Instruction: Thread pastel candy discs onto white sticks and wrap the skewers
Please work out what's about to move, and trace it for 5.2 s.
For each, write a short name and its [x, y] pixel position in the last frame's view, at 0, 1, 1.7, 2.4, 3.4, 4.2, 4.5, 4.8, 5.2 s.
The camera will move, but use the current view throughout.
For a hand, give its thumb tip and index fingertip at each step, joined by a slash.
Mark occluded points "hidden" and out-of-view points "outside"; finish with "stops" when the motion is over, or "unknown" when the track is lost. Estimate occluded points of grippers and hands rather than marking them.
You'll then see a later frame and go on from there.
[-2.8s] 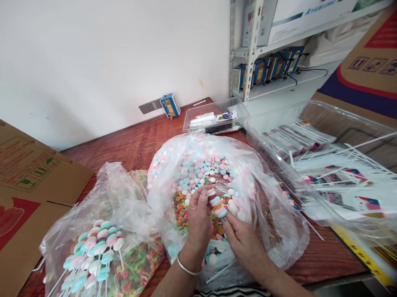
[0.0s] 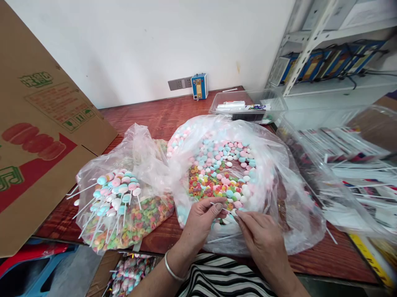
white skewer stick: [228, 211] [271, 196] [264, 193] [262, 193] [260, 183] [251, 182] [243, 190] stops
pink and white candy disc: hidden hidden hidden hidden [246, 182] [232, 172] [232, 170] [232, 171] [235, 173]
left hand: [222, 203]/[225, 198] [223, 179]/[232, 182] [230, 159]/[230, 160] [226, 162]/[231, 164] [245, 181]/[247, 180] [235, 172]/[231, 170] [235, 171]/[231, 168] [235, 174]/[232, 168] [239, 177]/[236, 171]
right hand: [240, 218]/[236, 213] [270, 193]/[256, 193] [263, 192]/[251, 193] [261, 192]/[251, 197] [250, 181]/[244, 178] [250, 189]/[241, 182] [244, 194]/[230, 188] [246, 193]/[234, 194] [245, 192]/[239, 201]

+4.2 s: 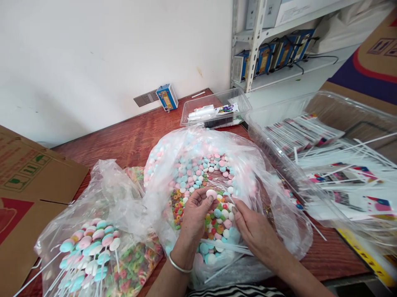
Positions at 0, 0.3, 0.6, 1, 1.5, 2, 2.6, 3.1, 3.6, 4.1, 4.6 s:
white skewer stick: [233, 200] [226, 213] [227, 215] [228, 216] [229, 217] [222, 217] [207, 208] [207, 203] [213, 200] stops
pink and white candy disc: [212, 195] [211, 193] [211, 194] [214, 196] [222, 207] [214, 210] [199, 203] [199, 200] [204, 194] stops
left hand: [214, 195]/[211, 190] [213, 195]/[210, 189] [214, 198]/[211, 189] [219, 201]/[215, 192] [220, 214]/[223, 204] [173, 206]/[180, 197] [181, 197]/[182, 194] [185, 198]/[189, 193] [186, 192]/[191, 189] [193, 189]/[191, 189] [196, 195]/[197, 192]
right hand: [233, 210]/[224, 201] [227, 219]/[213, 214] [228, 219]/[217, 222] [227, 218]/[224, 230] [227, 217]/[223, 222] [221, 215]/[222, 223] [211, 211]/[205, 209] [209, 207]/[204, 211] [214, 202]/[212, 210] [212, 203]/[209, 210] [214, 204]/[215, 214]

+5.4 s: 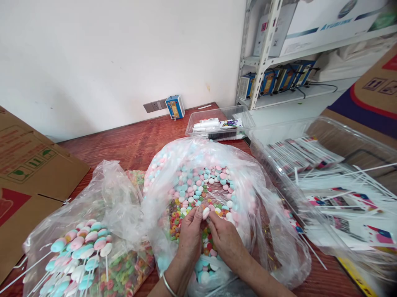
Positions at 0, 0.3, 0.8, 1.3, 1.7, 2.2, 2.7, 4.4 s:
white skewer stick: [212, 218] [250, 193] [260, 188] [250, 191] [246, 191] [238, 195] [225, 206] hidden
pink and white candy disc: [206, 213] [249, 185] [260, 180] [250, 183] [245, 183] [234, 188] [218, 197] hidden
orange gummy candy: [233, 186] [248, 178] [260, 175] [249, 176] [245, 177] [233, 181] [215, 191] hidden
pink and white candy disc: hidden hidden hidden hidden hidden [211, 206] [212, 206] [227, 205]
left hand: [202, 207]/[208, 209] [206, 182]/[210, 180] [215, 174]/[216, 173] [204, 208]/[207, 211] [210, 208]/[212, 208] [212, 206]/[211, 205] [218, 211]/[215, 203] [227, 207]/[230, 204]
right hand: [209, 218]/[204, 225] [244, 192]/[237, 195] [256, 186]/[249, 189] [248, 189]/[242, 192] [243, 190]/[239, 194] [233, 196]/[231, 200] [217, 209]/[212, 202] unknown

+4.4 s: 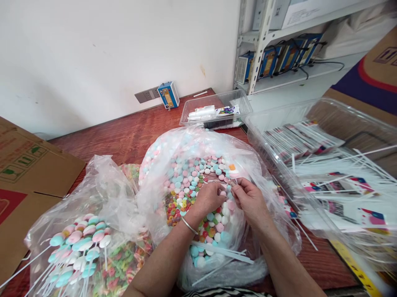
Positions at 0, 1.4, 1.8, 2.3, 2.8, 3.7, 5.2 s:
white skewer stick: hidden [227, 187] [226, 188] [227, 188] [218, 193] [210, 202] [208, 202]
pink and white candy disc: hidden [222, 179] [222, 181] [222, 178] [212, 187] [204, 197] [202, 199]
orange gummy candy: hidden [220, 172] [220, 174] [221, 172] [208, 181] [200, 191] [197, 196]
pink and white candy disc: [223, 194] [215, 192] [214, 192] [214, 191] [193, 181] [193, 181] [193, 193]
left hand: [223, 196]/[226, 193] [213, 191]/[213, 189] [216, 193]/[214, 191] [214, 195]/[214, 187] [195, 181]/[194, 180] [195, 184]/[194, 180] [182, 204]/[186, 205]

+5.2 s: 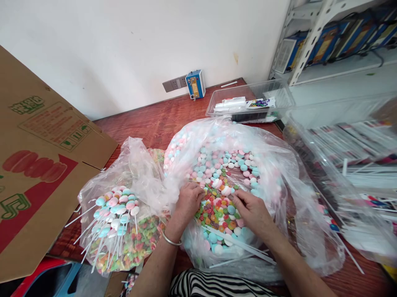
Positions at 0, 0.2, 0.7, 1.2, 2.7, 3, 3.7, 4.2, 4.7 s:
white skewer stick: [232, 195] [226, 201] [226, 200] [229, 196] [277, 181] [290, 176] [278, 177] stops
pink and white candy disc: [226, 191] [222, 196] [220, 196] [222, 193] [277, 174] [290, 170] [278, 171] [278, 171] [275, 172]
orange gummy candy: [221, 187] [217, 193] [215, 194] [218, 191] [276, 168] [291, 164] [277, 165] [277, 166] [274, 166]
pink and white candy disc: [217, 184] [212, 191] [210, 190] [213, 187] [276, 162] [292, 158] [277, 160] [277, 159] [273, 159]
yellow gummy candy: hidden hidden [206, 189] [208, 185] [275, 157] [292, 153] [276, 154] [276, 153] [273, 154]
left hand: [203, 193]/[206, 194] [201, 187]/[202, 188] [204, 189]/[203, 183] [204, 194]/[204, 195] [234, 165]/[238, 164] [237, 168]/[242, 169] [223, 190]/[223, 192] [224, 192]/[227, 195] [245, 161]/[241, 162]
right hand: [232, 195]/[236, 206] [227, 199]/[231, 211] [227, 200]/[230, 211] [229, 198]/[232, 209] [273, 179]/[262, 182] [289, 173]/[277, 178] [276, 174]/[268, 181] stops

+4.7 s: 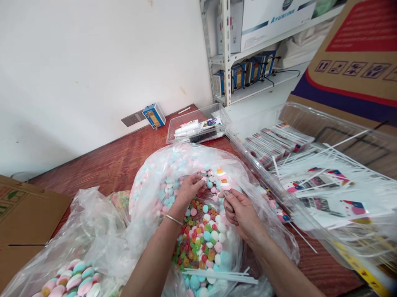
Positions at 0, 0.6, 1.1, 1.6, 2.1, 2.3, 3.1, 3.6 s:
white skewer stick: [228, 191] [226, 192] [220, 197] [214, 202] [202, 221] stops
pink and white candy disc: [226, 186] [223, 187] [216, 193] [209, 198] [197, 218] stops
orange gummy candy: [224, 181] [221, 182] [214, 188] [206, 194] [193, 214] stops
pink and white candy disc: [221, 176] [219, 177] [211, 183] [202, 189] [189, 211] stops
yellow gummy candy: [220, 171] [217, 172] [208, 178] [199, 185] [183, 208] [183, 207] [184, 208] [187, 207]
pale pastel candy disc: hidden hidden [207, 189] [190, 200] [173, 201] [173, 200] [177, 201] [183, 202]
left hand: [206, 180]/[204, 181] [207, 181]/[204, 182] [210, 190]/[206, 189] [195, 202]/[193, 199] [175, 203]/[175, 197] [176, 204]/[175, 196] [179, 205]/[176, 201] [184, 207]/[183, 203]

